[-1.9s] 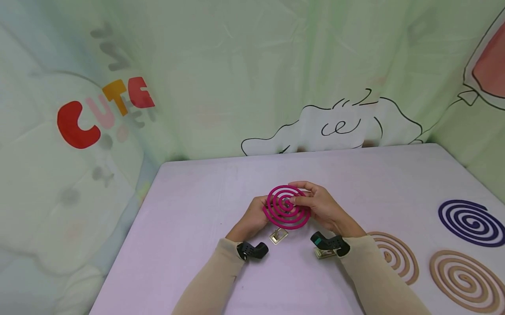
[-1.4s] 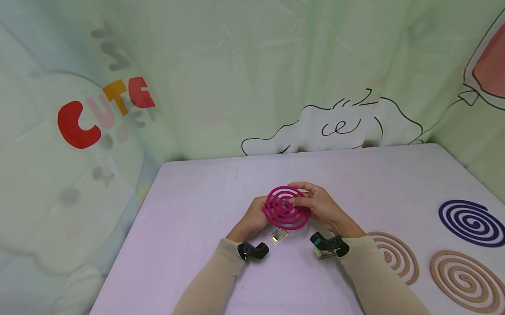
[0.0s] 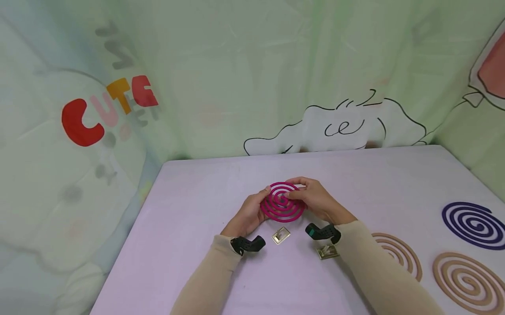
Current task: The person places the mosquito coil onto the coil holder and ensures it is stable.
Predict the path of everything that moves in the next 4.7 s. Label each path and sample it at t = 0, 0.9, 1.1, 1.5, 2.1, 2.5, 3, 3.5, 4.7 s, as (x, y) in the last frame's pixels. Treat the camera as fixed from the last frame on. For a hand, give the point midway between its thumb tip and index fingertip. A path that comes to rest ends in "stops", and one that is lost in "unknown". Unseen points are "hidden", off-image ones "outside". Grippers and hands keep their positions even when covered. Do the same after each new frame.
left hand: (285, 191) (282, 194) (282, 193) (280, 188) (281, 188) (280, 187) (281, 187) (278, 188) (263, 180)
right hand: (297, 188) (292, 189) (292, 189) (292, 188) (294, 188) (294, 187) (294, 187) (295, 188) (302, 169)

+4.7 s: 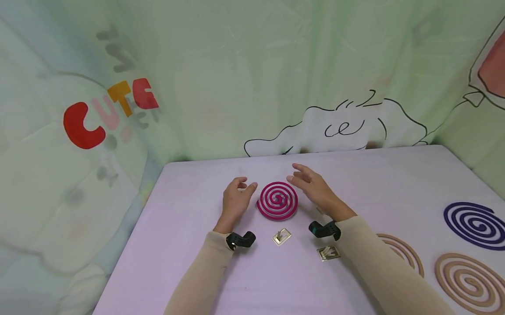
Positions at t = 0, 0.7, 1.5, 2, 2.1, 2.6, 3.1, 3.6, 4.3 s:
left hand: (263, 181) (261, 170) (312, 194) (331, 205) (331, 206) (333, 213) stops
right hand: (302, 170) (335, 159) (342, 189) (343, 193) (342, 194) (341, 196) (337, 199) (332, 203) (332, 203)

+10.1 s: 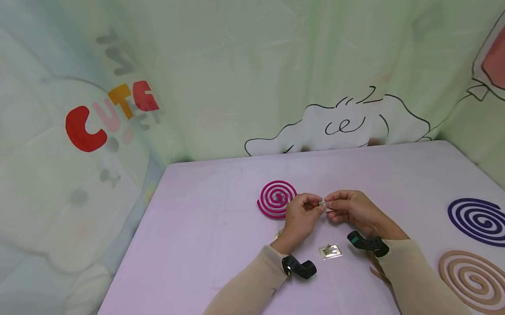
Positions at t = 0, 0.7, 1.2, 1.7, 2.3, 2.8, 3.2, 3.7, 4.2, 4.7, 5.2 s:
small metal coil holder: (324, 206) (326, 207) (329, 210) (332, 213) stops
tan spiral mosquito coil: (379, 271) (379, 271) (379, 271) (379, 271) (379, 271) (387, 261) (390, 265) (388, 261) (385, 259) (385, 239) (369, 224)
left hand: (335, 203) (336, 205) (337, 207) (340, 211) stops
right hand: (337, 203) (338, 204) (359, 205) (391, 214) (397, 230) (403, 242) (406, 239) (400, 231) (403, 229) (405, 216) (391, 202)

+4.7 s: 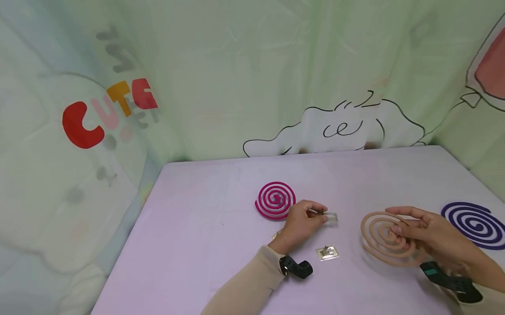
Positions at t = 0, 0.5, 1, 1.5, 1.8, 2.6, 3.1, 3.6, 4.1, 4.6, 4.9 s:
tan spiral mosquito coil: (390, 237) (375, 222) (365, 219) (356, 214) (352, 211) (348, 211) (346, 211) (343, 211) (339, 210) stops
right hand: (401, 219) (387, 204) (376, 201) (367, 198) (363, 198) (357, 197) (353, 199) (350, 199) (348, 199) stops

